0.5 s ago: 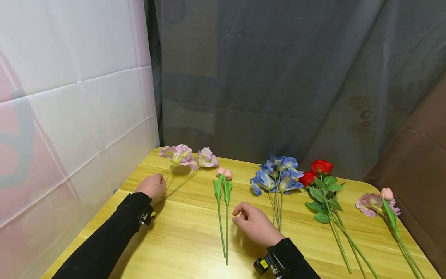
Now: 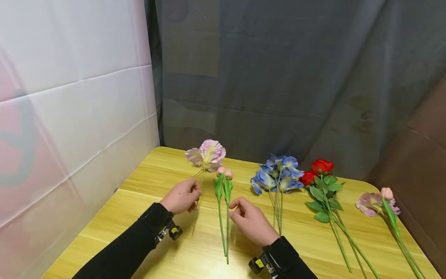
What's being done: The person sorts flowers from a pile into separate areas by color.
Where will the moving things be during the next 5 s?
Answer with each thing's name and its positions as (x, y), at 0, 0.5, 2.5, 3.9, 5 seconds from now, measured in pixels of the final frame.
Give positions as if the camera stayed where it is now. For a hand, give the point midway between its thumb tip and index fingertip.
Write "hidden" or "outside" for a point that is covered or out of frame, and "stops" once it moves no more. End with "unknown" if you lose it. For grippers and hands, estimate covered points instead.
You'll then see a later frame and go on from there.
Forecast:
pale purple flower with thin stem: (207, 164) (243, 170) (388, 199) stops
pale purple flower with thin stem: (197, 160) (197, 160) (197, 160) (206, 167) (207, 150)
left hand: (205, 193) (245, 208) (213, 197) (177, 195) (200, 199)
right hand: (234, 211) (243, 211) (393, 230) (292, 218) (279, 219)

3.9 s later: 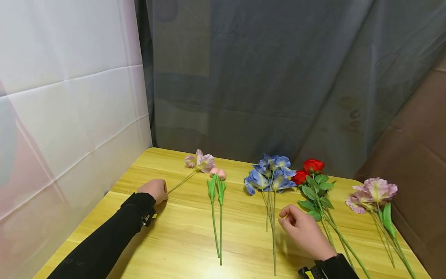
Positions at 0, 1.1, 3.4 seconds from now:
pale purple flower with thin stem: (199, 167) (199, 150) hidden
left hand: (169, 196) (193, 200) unknown
right hand: (284, 217) (272, 219) unknown

